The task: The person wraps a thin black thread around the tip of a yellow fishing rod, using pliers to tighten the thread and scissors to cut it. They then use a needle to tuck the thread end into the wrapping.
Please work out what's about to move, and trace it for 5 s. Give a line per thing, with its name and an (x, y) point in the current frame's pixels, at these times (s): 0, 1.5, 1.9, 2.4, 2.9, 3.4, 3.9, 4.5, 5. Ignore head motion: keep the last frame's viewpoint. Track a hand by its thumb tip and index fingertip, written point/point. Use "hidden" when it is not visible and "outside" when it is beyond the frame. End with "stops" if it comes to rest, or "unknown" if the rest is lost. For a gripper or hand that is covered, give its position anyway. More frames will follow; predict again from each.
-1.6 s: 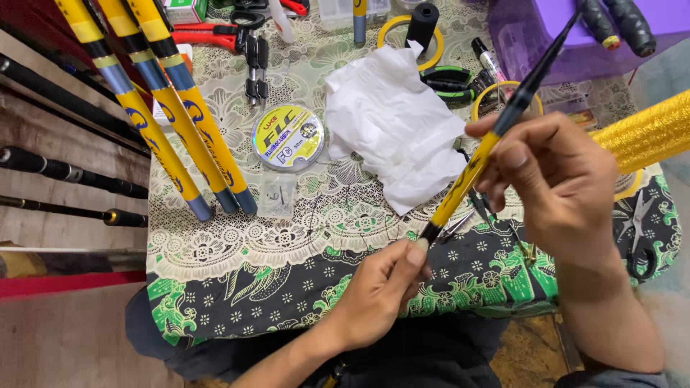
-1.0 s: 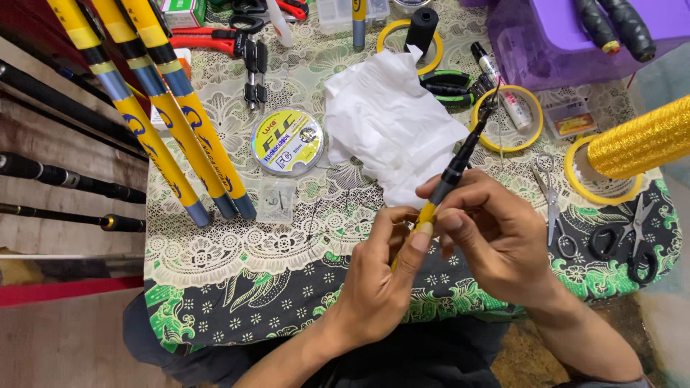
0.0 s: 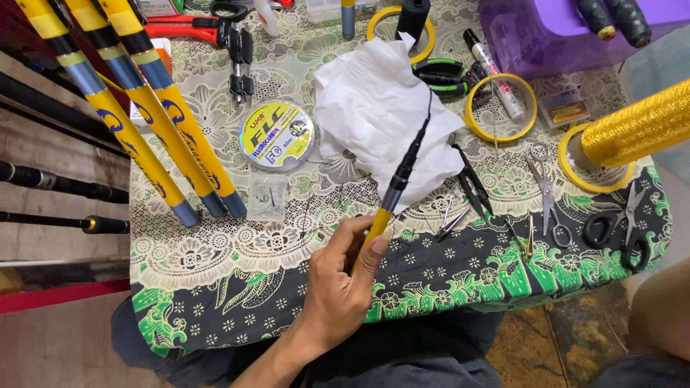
yellow telescopic fishing rod with black tip: (388, 203) (400, 228) (399, 232) (390, 235) (388, 234) (387, 231) (393, 233) stops
left hand: (384, 244)/(386, 234) (402, 243)/(393, 214) (401, 247)/(393, 222) (398, 245)/(386, 221) (396, 245)/(383, 221) (395, 244)/(382, 220) (400, 245)/(382, 212) stops
right hand: (646, 170)/(626, 170) (453, 229)/(460, 236) (456, 228)/(460, 235) (463, 212)/(464, 222) (461, 208)/(464, 218) (456, 209)/(459, 219) (458, 210)/(462, 220) (462, 211)/(462, 222) (459, 216)/(461, 227)

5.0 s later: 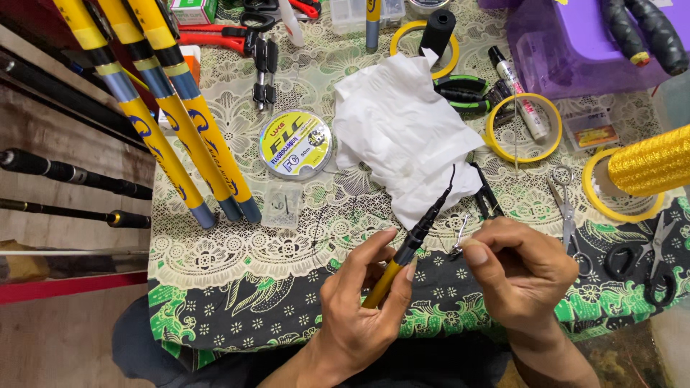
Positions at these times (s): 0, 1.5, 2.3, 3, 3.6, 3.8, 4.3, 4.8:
yellow telescopic fishing rod with black tip: (402, 257) (408, 261) (409, 261) (401, 262) (402, 271) (398, 268) (390, 258) (392, 258)
thin wrapping thread: (442, 245) (433, 253) (432, 252) (430, 253) (426, 260) (416, 267) (406, 273) hidden
left hand: (408, 269)/(389, 233) (413, 271)/(405, 242) (413, 269)/(410, 241) (406, 273)/(401, 241) (409, 286)/(406, 249) (406, 282)/(403, 248) (416, 280)/(394, 236) (396, 267)/(389, 236)
right hand: (471, 242)/(472, 253) (449, 256)/(451, 263) (445, 258)/(450, 262) (445, 258)/(451, 262) (434, 263)/(435, 265) (420, 275)/(423, 272) (405, 306)/(419, 313) (415, 300)/(413, 282)

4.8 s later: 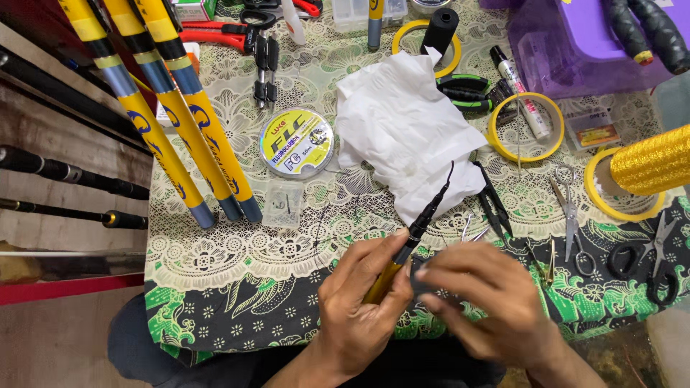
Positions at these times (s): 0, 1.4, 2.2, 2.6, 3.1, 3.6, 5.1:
yellow telescopic fishing rod with black tip: (401, 255) (389, 259) (390, 263) (389, 264) (389, 262) (379, 261) (371, 258)
long metal needle: (519, 142) (523, 119) (437, 148) (328, 167) (323, 167) (338, 165) (469, 273)
left hand: (404, 265)/(399, 233) (394, 269)/(390, 239) (390, 275)/(389, 243) (389, 274)/(388, 244) (389, 272)/(387, 243) (379, 273)/(377, 243) (373, 267)/(368, 238)
right hand: (424, 299)/(422, 280) (517, 128)/(536, 127) (407, 143)/(412, 145) (349, 170)/(354, 167) (344, 171)/(351, 170) (362, 168)/(367, 166) (479, 278)/(487, 271)

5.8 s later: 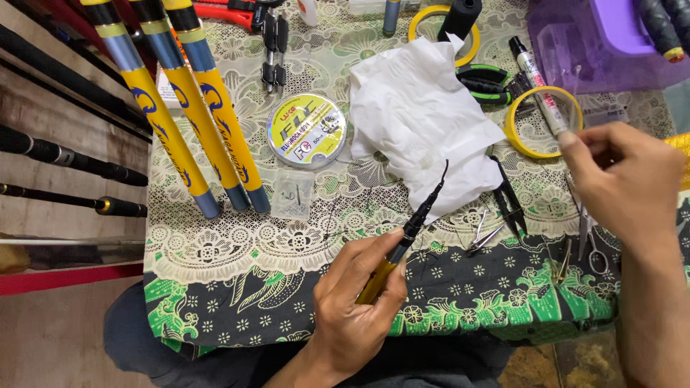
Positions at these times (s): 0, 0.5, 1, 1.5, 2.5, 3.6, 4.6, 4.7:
yellow telescopic fishing rod with black tip: (397, 253) (396, 252) (398, 251) (405, 254) (418, 255) (415, 251) (415, 257) (415, 258)
long metal needle: (552, 121) (540, 114) (539, 122) (536, 138) stops
gold nail clipper: (558, 264) (558, 264) (558, 264) (558, 264) (576, 260) (540, 266) (431, 230) (431, 231)
left hand: (399, 265)/(397, 234) (398, 265)/(395, 232) (401, 262)/(398, 231) (406, 263)/(405, 233) (421, 264)/(415, 233) (411, 266)/(426, 244) (422, 271)/(419, 230) (422, 271)/(419, 230)
right hand: (564, 135)/(570, 145) (536, 123)/(543, 130) (529, 122)/(539, 130) (556, 111)/(575, 128) (549, 269)/(574, 266) (520, 292)/(534, 282) (459, 258)/(430, 215) (460, 257)/(429, 212)

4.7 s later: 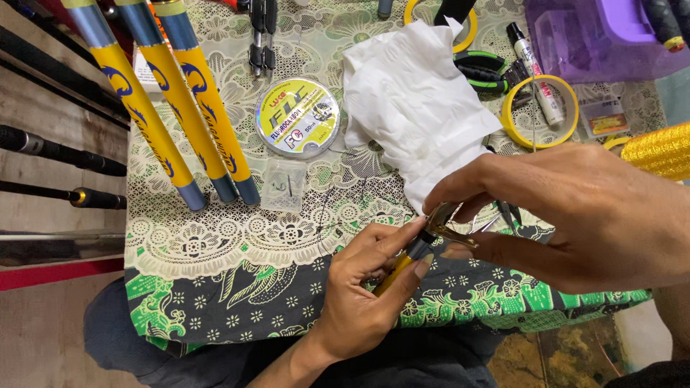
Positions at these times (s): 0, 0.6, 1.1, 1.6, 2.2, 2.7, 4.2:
gold nail clipper: (447, 224) (437, 228) (435, 229) (445, 230) (447, 234) (561, 224) (553, 231)
left hand: (424, 264)/(421, 221) (422, 264)/(420, 223) (419, 263)/(417, 222) (422, 263)/(417, 222) (425, 263)/(420, 222) (427, 270)/(402, 207) (418, 266)/(412, 255)
right hand: (466, 249)/(434, 203) (461, 249)/(428, 212) (466, 255)/(427, 213) (470, 252)/(432, 211) (471, 251)/(437, 218) (565, 265)/(567, 173) (504, 266)/(495, 262)

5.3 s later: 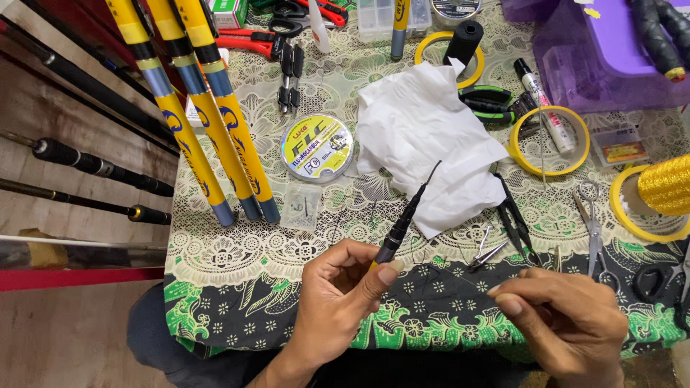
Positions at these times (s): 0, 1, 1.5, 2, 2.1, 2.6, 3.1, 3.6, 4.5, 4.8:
yellow telescopic fishing rod with black tip: (384, 255) (399, 262) (402, 266) (391, 271) (391, 271) (392, 267) (390, 267) (384, 264) (390, 273) (397, 273)
left hand: (394, 270)/(385, 263) (396, 276)/(396, 273) (393, 277)/(406, 276) (405, 289)/(389, 279) (399, 285)/(388, 280) (386, 274)/(405, 279) (395, 279)/(393, 279) (400, 278)/(389, 264) (406, 289)/(388, 276) (401, 284)/(398, 288)
right hand: (498, 293)/(497, 295) (494, 278)/(493, 282) (487, 278)/(486, 282) (494, 280)/(492, 282) (495, 279)/(491, 283) (494, 280)/(491, 282) (497, 280)/(494, 282) (493, 289)/(492, 290) (487, 286)/(485, 288) (485, 286)/(485, 288)

